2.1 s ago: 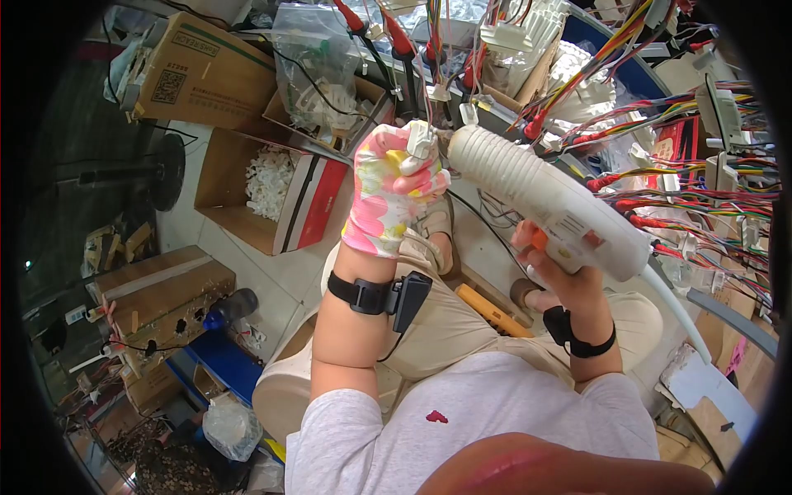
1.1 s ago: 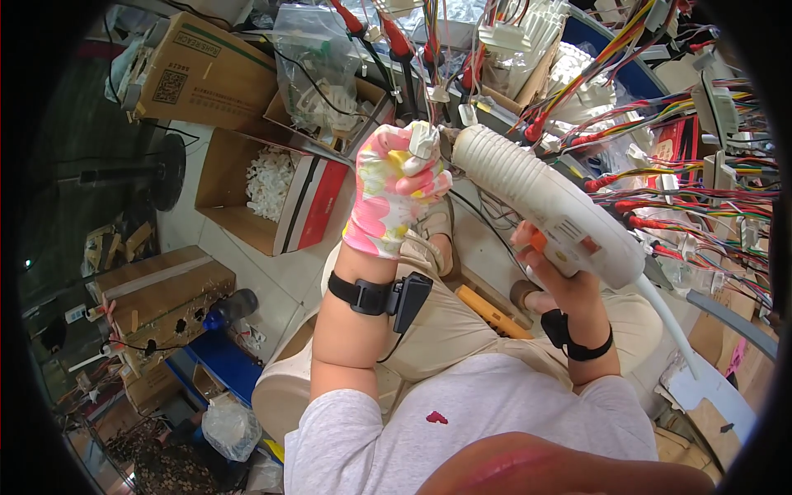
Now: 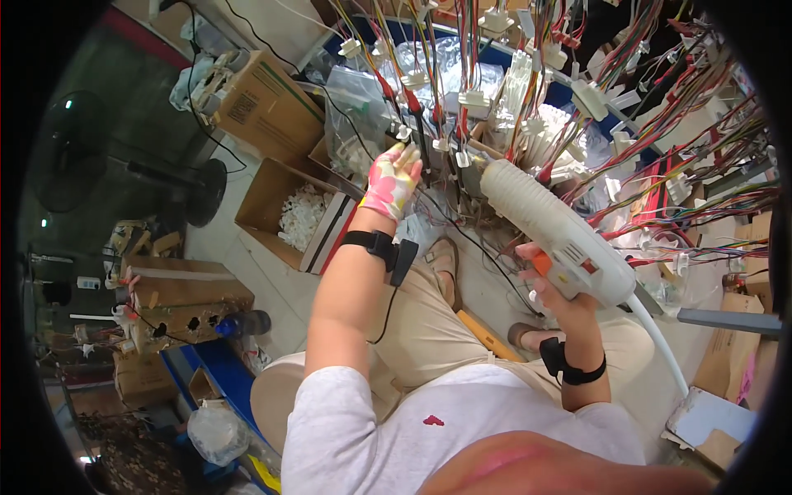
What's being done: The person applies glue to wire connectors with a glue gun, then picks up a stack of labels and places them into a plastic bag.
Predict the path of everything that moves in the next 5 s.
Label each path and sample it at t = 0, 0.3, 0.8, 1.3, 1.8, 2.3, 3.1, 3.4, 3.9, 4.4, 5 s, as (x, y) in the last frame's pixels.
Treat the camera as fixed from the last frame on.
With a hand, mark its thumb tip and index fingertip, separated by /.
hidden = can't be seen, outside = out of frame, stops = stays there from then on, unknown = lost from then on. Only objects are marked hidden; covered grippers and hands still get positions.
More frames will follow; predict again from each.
white hot glue gun: (557, 231) (565, 225) (545, 185) (543, 190) (519, 156) (469, 121) (465, 116) (461, 115) (465, 126) (462, 133) (467, 125)
small white wire connector: (403, 132) (399, 125) (387, 106) (387, 106) hidden hidden hidden hidden hidden hidden hidden
wide white connector with colored wires: (351, 48) (351, 48) (356, 53) (340, 81) (377, 81) (376, 87) (374, 91) (370, 91) (377, 97) stops
left hand: (395, 147)/(401, 142) (340, 106)/(345, 101) (339, 38)/(351, 37) (316, 80)/(337, 68) (374, 95)/(364, 76) (373, 109)/(363, 95) (372, 102)/(356, 89) (368, 104)/(351, 91) (370, 108)/(357, 96) (373, 117)/(360, 106) (373, 116)/(356, 100)
right hand: (538, 280)/(542, 238) (541, 272)/(548, 230) (523, 232)/(526, 199) (521, 245)/(524, 195) (490, 215)/(493, 164) (449, 175)/(452, 134) (443, 167)/(446, 141) (440, 166)/(441, 142) (444, 177)/(444, 151) stops

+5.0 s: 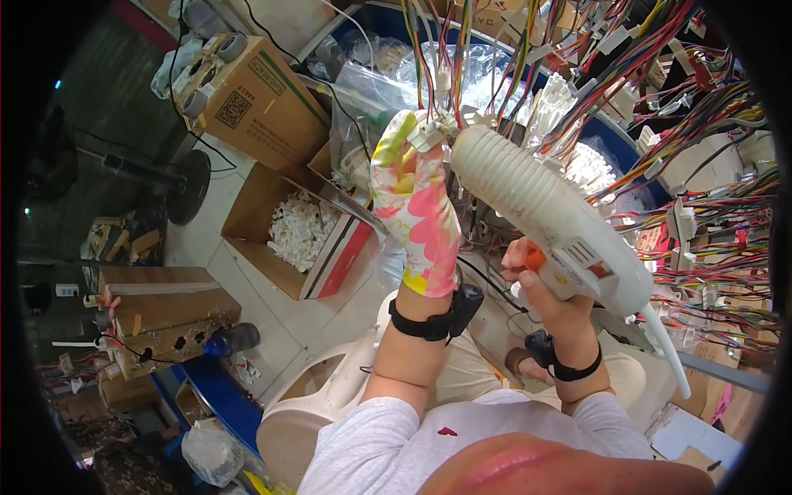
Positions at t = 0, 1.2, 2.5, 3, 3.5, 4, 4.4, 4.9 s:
white hot glue gun: (554, 214) (560, 213) (564, 213) (560, 221) (554, 226) (554, 222) (556, 228) (568, 226)
left hand: (431, 169)/(405, 138) (435, 160)/(401, 134) (430, 166)/(404, 138) (416, 165)/(404, 142) (427, 162)/(400, 130) (434, 166)/(409, 134) (433, 172)/(405, 135) (424, 139)/(417, 109)
right hand: (521, 276)/(525, 239) (528, 269)/(530, 243) (530, 270)/(531, 239) (527, 279)/(528, 241) (523, 284)/(523, 246) (522, 285)/(522, 243) (521, 288)/(523, 245) (538, 283)/(540, 238)

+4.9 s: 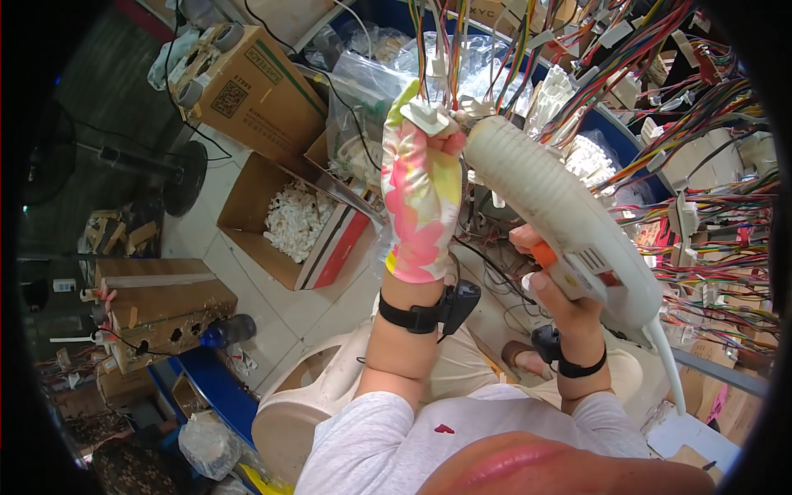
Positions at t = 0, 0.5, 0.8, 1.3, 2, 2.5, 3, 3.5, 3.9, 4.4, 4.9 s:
white hot glue gun: (567, 217) (556, 195) (545, 198) (548, 203) (559, 196) (558, 196) (556, 205) (553, 212) (561, 201) (556, 232) (588, 279)
wide white connector with colored wires: (424, 116) (418, 125) (403, 135) (404, 135) (409, 135) (407, 136) (407, 136) (411, 135) (416, 134) (420, 127) (404, 79)
left hand: (419, 126)/(412, 96) (420, 144)/(433, 113) (392, 121)/(415, 105) (380, 126)/(414, 110) (383, 126)/(414, 118) (390, 126)/(423, 115) (382, 128)/(415, 126) (383, 130)/(416, 121) (399, 129)/(426, 135) (389, 132)/(422, 114) (380, 80)/(395, 72)
right hand: (535, 275)/(538, 229) (534, 259)/(531, 217) (529, 261)/(522, 222) (531, 265)/(527, 220) (534, 259)/(534, 218) (533, 262)/(533, 218) (534, 269)/(532, 224) (530, 274)/(530, 228) (537, 262)/(537, 219) (535, 292)/(530, 253) (560, 335)/(572, 275)

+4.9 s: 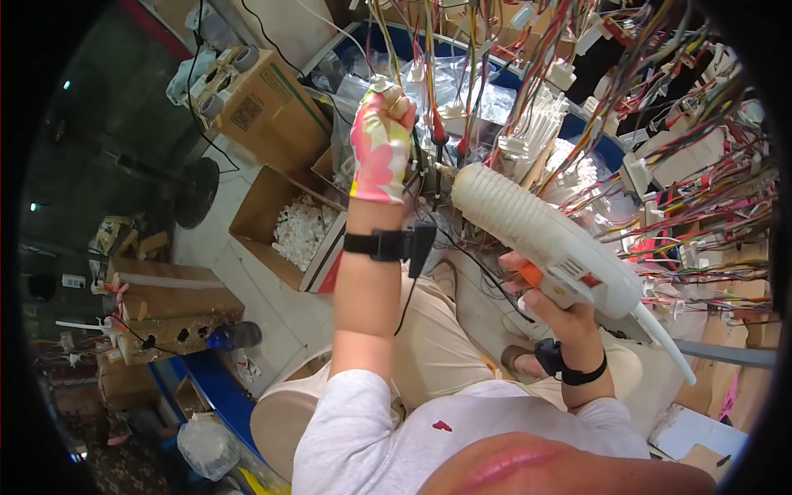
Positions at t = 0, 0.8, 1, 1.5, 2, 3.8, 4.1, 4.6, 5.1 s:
white hot glue gun: (548, 239) (570, 245) (574, 244) (573, 236) (566, 252) (575, 286) (556, 276) (544, 258) (533, 246)
wide white connector with colored wires: (390, 94) (382, 68) (382, 68) (382, 68) (382, 68) (382, 68) (382, 68) (382, 68) hidden
small white wire connector: hidden hidden hidden (418, 134) (439, 113) (452, 177) (472, 179) (469, 181) (465, 182)
left hand: (370, 95)/(382, 89) (407, 136)/(415, 135) (409, 138)/(419, 137) (411, 121)/(424, 122) (406, 128)/(419, 126) (470, 212)/(472, 184) (480, 214)/(483, 185) (469, 199)/(465, 182) (467, 199)/(463, 182)
right hand: (529, 293)/(532, 237) (548, 293)/(549, 252) (549, 291)/(552, 251) (546, 284)/(553, 243) (537, 300)/(540, 264) (550, 338)/(564, 292) (537, 316)/(541, 286) (521, 294)/(528, 261) (511, 281)/(515, 253)

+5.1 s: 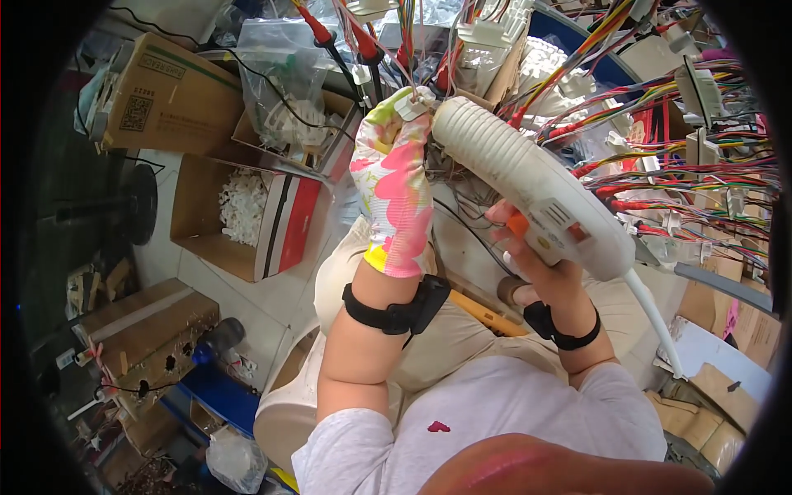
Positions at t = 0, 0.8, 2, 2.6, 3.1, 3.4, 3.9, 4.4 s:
white hot glue gun: (536, 186) (541, 186) (542, 183) (548, 178) (539, 185) (553, 187) (509, 191) (498, 192)
small white wire connector: (416, 103) (419, 105) (416, 106) (420, 107) (421, 106) (438, 97) (385, 108) (370, 116)
left hand: (424, 128)/(413, 103) (427, 147)/(413, 119) (422, 124)/(411, 98) (429, 120)/(414, 97) (423, 138)/(409, 108) (446, 133)/(432, 108) (422, 150)/(407, 112) (368, 130)/(386, 109)
right hand: (511, 240)/(511, 198) (514, 244)/(515, 206) (515, 240)/(518, 206) (515, 237)/(521, 200) (513, 243)/(513, 203) (527, 250)/(525, 209) (502, 256)/(511, 208) (498, 260)/(484, 231)

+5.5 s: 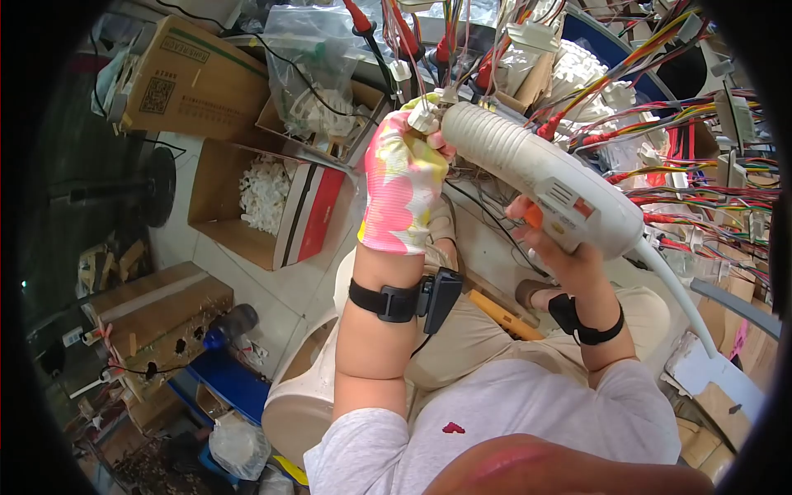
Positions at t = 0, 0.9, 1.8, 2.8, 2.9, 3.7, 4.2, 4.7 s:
white hot glue gun: (544, 177) (546, 178) (553, 177) (534, 160) (534, 160) (544, 158) (542, 162) (574, 204)
small white wire connector: (424, 116) (424, 116) (420, 101) (422, 98) (422, 98) (420, 98) (418, 97) (391, 91)
left hand: (402, 109)/(434, 96) (406, 109)/(434, 98) (410, 107)/(418, 93) (417, 108)/(412, 91) (417, 108)/(413, 90) (412, 107)/(413, 93) (409, 107)/(412, 94) (385, 97)/(385, 86)
right hand: (529, 235)/(529, 189) (530, 235)/(532, 187) (532, 234)/(534, 190) (516, 219)/(519, 174) (516, 218)/(519, 173) (524, 217)/(529, 170) (521, 220)/(525, 173) (552, 269)/(562, 205)

